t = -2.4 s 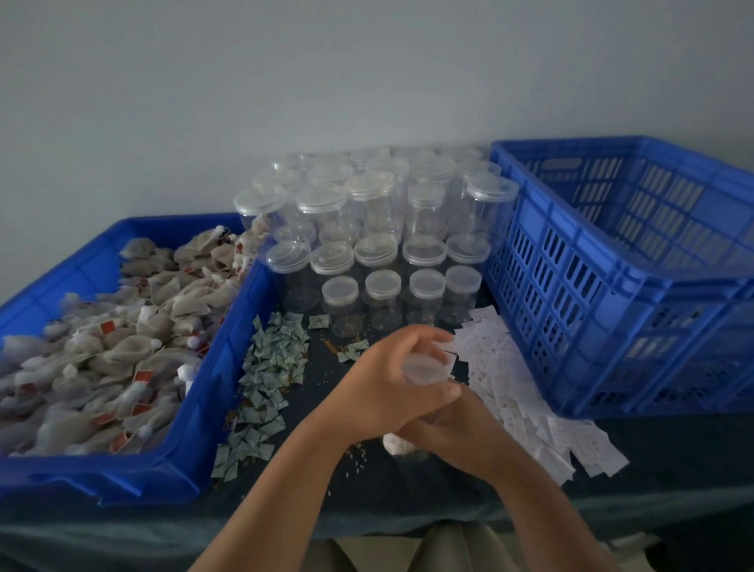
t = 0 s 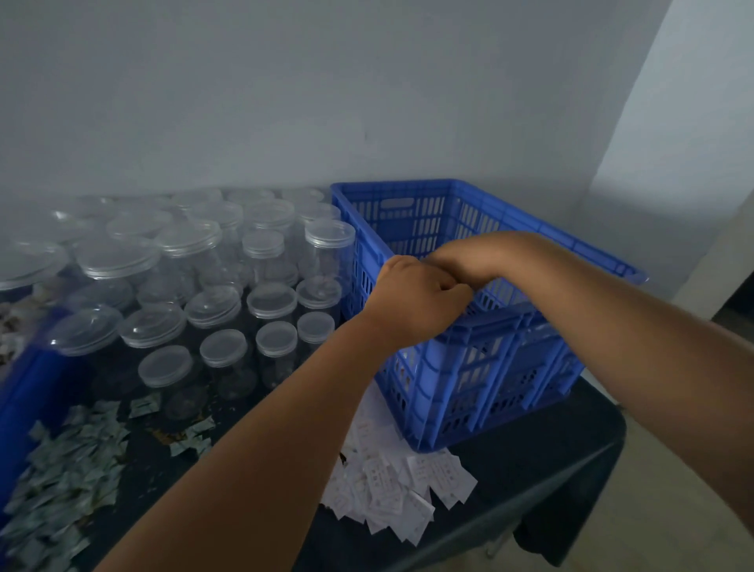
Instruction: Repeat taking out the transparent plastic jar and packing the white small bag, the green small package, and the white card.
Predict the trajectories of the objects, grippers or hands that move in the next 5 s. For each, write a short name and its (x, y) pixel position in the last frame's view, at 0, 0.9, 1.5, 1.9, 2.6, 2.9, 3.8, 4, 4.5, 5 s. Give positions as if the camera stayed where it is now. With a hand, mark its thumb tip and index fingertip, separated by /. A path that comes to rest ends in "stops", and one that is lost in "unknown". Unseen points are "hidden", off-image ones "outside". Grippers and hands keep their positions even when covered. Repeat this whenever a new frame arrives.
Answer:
small clear plastic jar: (177, 390) (173, 385) (192, 491) (194, 535) (184, 539) (171, 556) (191, 519) (193, 515) (190, 519) (184, 522)
clear round jar lid: (165, 366) (163, 365) (178, 453) (149, 520) (134, 533) (118, 545) (141, 525) stops
left hand: (456, 284)/(441, 322) (187, 380)/(149, 345) (215, 475)/(182, 424) (179, 501)/(137, 518) (172, 534)/(162, 498) (135, 519)/(117, 542) (27, 473)/(27, 464) outside outside (3, 406)/outside
right hand: (442, 273)/(442, 277) (188, 443)/(185, 436) (126, 549)/(179, 445) outside/(168, 527) outside/(178, 524) outside/(167, 522) outside/(181, 515) outside/(177, 520) outside/(174, 523) outside/(176, 521)

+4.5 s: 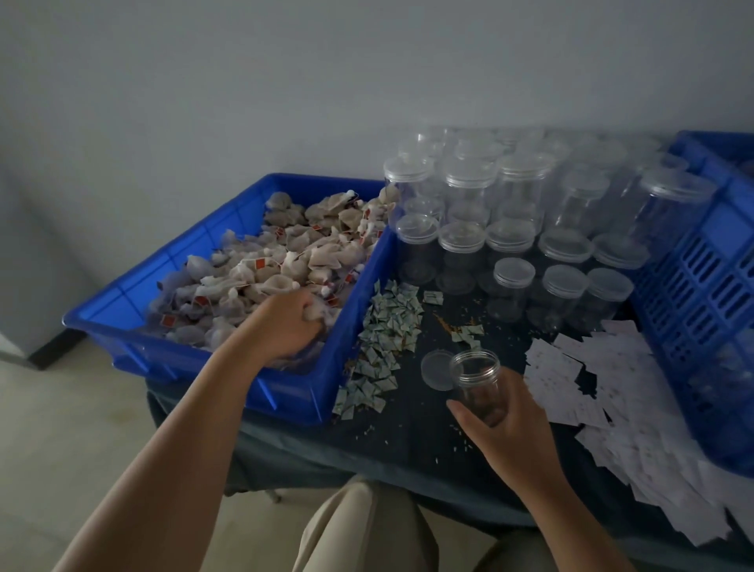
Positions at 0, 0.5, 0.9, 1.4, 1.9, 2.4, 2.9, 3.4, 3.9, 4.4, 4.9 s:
small clear plastic jar: (479, 387) (481, 385) (497, 384) (500, 386) (493, 383) (488, 384) (488, 383) (487, 384) (489, 390) (499, 384) (500, 384)
bunch of small white tea bags: (316, 310) (415, 260) (483, 329) (507, 371) (495, 393) (491, 398) (491, 397) (490, 398) (494, 408) hidden hidden
bunch of small white tea bags: hidden hidden hidden hidden hidden (330, 292) (322, 260) (448, 289) (480, 349) (486, 346) (504, 390)
left hand: (315, 321)/(310, 321) (437, 246)/(423, 246) (497, 314)/(476, 317) (506, 341)/(499, 342) (369, 273)/(375, 273) (332, 299)/(323, 313) (315, 233)/(309, 256) (443, 236)/(434, 247) (507, 323)/(495, 328) (484, 340)/(500, 307) (517, 414)/(501, 372)
right hand: (448, 410)/(474, 382) (453, 407)/(478, 381) (465, 399)/(489, 380) (467, 394)/(496, 372) (469, 400)/(490, 375) (459, 403)/(482, 378) (463, 402)/(485, 377) (463, 401)/(485, 380) (461, 402)/(487, 377) (470, 397)/(494, 374) (470, 401)/(492, 375)

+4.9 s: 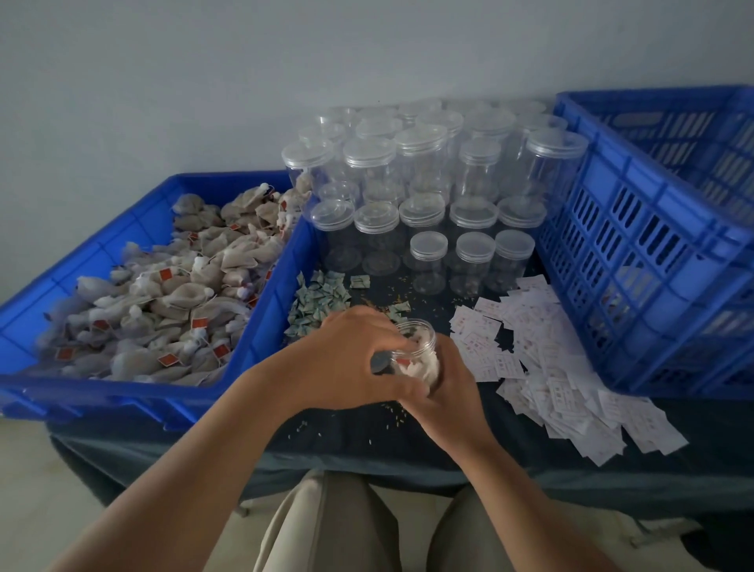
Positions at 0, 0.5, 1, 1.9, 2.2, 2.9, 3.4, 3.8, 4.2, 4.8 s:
small clear plastic jar: (416, 356) (425, 348) (419, 352) (510, 359) (505, 359) (483, 365) (477, 370) (475, 370) (468, 379) (482, 377)
clear round jar lid: (379, 360) (379, 360) (379, 360) (379, 360) (379, 360) hidden hidden (381, 346) (440, 333) (483, 363)
bunch of small white tea bags: (416, 362) (426, 351) (421, 353) (511, 365) (506, 368) (486, 375) (480, 382) (478, 382) (471, 389) (481, 385)
small green packet: hidden hidden (337, 305) (507, 339) (501, 339) (483, 352) hidden hidden hidden hidden
white printed card: hidden hidden hidden (466, 327) (470, 332) (470, 296) (470, 349) (467, 350) (461, 353) hidden
left hand: (424, 383)/(416, 345) (334, 335)/(345, 328) (342, 305)/(340, 288) (465, 356)/(472, 347) (469, 354)/(469, 359) (451, 296)/(465, 283) (425, 303)/(434, 291) (385, 343)/(374, 317) (475, 335)/(467, 304) (537, 367)/(500, 355)
right hand: (389, 379)/(409, 349) (398, 365)/(418, 344) (392, 377)/(420, 343) (477, 374)/(502, 353) (475, 373)/(498, 353) (454, 381)/(480, 356) (448, 387)/(478, 349) (449, 389)/(474, 354) (436, 395)/(462, 359) (443, 393)/(460, 365)

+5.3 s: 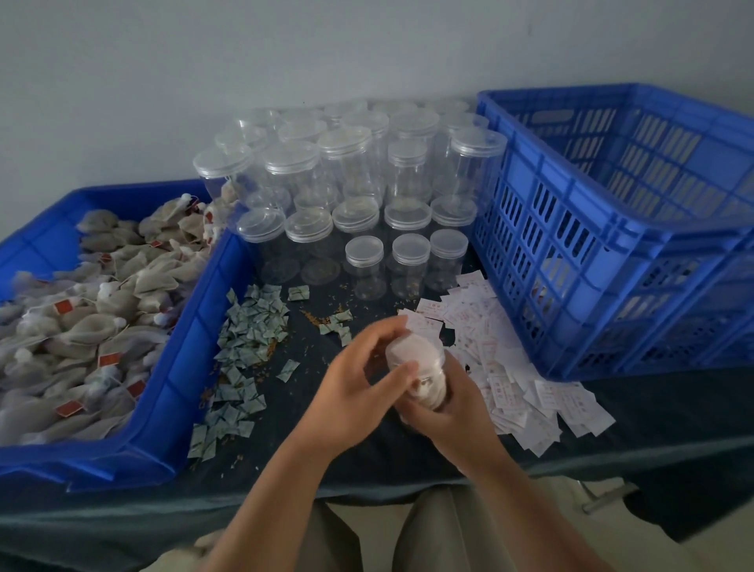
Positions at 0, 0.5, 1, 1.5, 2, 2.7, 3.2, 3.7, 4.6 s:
small clear plastic jar: (422, 380) (423, 381) (431, 399) (511, 312) outside hidden hidden hidden hidden
clear round jar lid: (415, 353) (419, 350) (434, 359) (525, 261) outside hidden hidden hidden hidden
bunch of small white tea bags: (429, 388) (432, 381) (441, 397) (516, 316) (746, 115) hidden hidden hidden hidden
left hand: (425, 369)/(406, 319) (418, 371)/(391, 306) (463, 370)/(457, 325) (585, 218)/(580, 193) (658, 180)/(627, 226) (663, 197)/(616, 227) (660, 190)/(626, 228) (411, 270)/(409, 274) (332, 314)/(340, 333)
right hand: (394, 393)/(406, 356) (402, 390)/(407, 349) (403, 398)/(406, 375) (480, 319)/(496, 230) outside (637, 230)/(642, 235) (585, 137)/(575, 133) (405, 256)/(411, 218) (346, 270)/(367, 216)

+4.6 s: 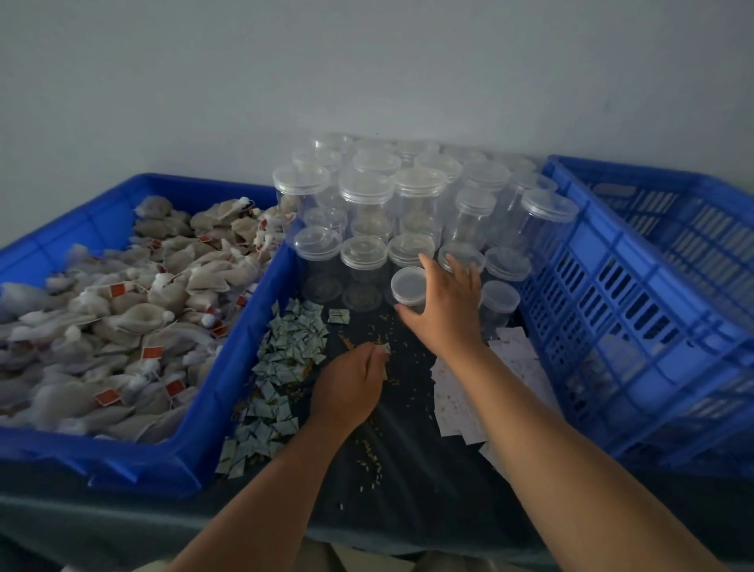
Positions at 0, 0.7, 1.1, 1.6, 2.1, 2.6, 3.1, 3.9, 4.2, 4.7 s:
small clear plastic jar: (410, 304) (400, 392) (403, 398) (408, 404) (413, 411) (418, 394) (425, 390) (418, 392) (413, 395) (404, 401)
clear round jar lid: (410, 283) (396, 375) (417, 378) (446, 384) (411, 385) (363, 391) (346, 410) stops
bunch of small white tea bags: hidden hidden hidden hidden hidden hidden hidden (225, 274) (245, 260) (388, 369)
left hand: (378, 347)/(379, 367) (365, 318)/(382, 333) (453, 358)/(434, 394) (475, 379)/(447, 373) (425, 376)/(382, 361) (360, 369)/(365, 352) (315, 289)/(322, 288) (214, 246)/(213, 254) (236, 224)/(236, 232) (435, 369)/(406, 340)
right hand: (397, 305)/(428, 256) (372, 402)/(401, 367) (381, 411)/(400, 382) (412, 396)/(410, 387) (369, 415)/(391, 391) (384, 401)/(414, 379) (387, 399)/(417, 379) (380, 406)/(407, 385) (377, 410)/(404, 384) (369, 413)/(397, 385)

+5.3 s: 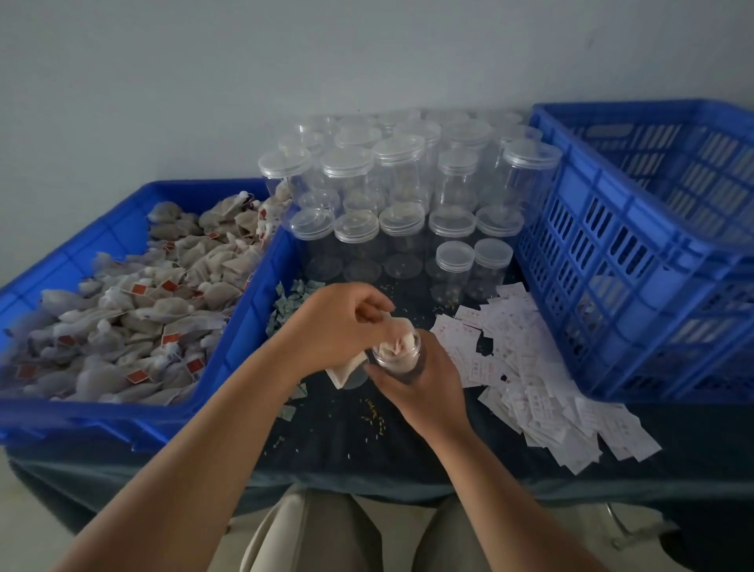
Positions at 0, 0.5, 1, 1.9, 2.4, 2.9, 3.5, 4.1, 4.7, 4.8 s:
small clear plastic jar: (399, 357) (396, 359) (402, 356) (397, 355) (394, 356) (403, 354) (411, 352) (401, 353) (431, 378) (436, 382)
bunch of small white tea bags: (382, 347) (386, 335) (398, 359) (401, 361) (399, 361) hidden hidden hidden hidden hidden
small white tea bag: hidden hidden hidden (189, 272) (288, 257) (399, 344) (408, 346) (400, 350) (431, 379) (439, 383)
small green packet: hidden hidden hidden hidden hidden hidden hidden (312, 339) (423, 360) (433, 366)
left hand: (405, 323)/(394, 313) (373, 257)/(388, 274) (384, 320)/(400, 348) (191, 277)/(202, 282) (314, 262)/(312, 247) (392, 318)/(397, 348) (391, 341)/(399, 352) (304, 350)/(302, 359) (426, 345)/(426, 316) (440, 357)/(446, 323)
right hand: (369, 364)/(395, 341) (365, 369)/(395, 342) (369, 366)/(393, 345) (368, 371)/(391, 344) (365, 375)/(390, 347) (370, 364)/(394, 343) (375, 364)/(400, 340) (370, 366)/(395, 344) (396, 395)/(421, 363) (401, 398)/(426, 367)

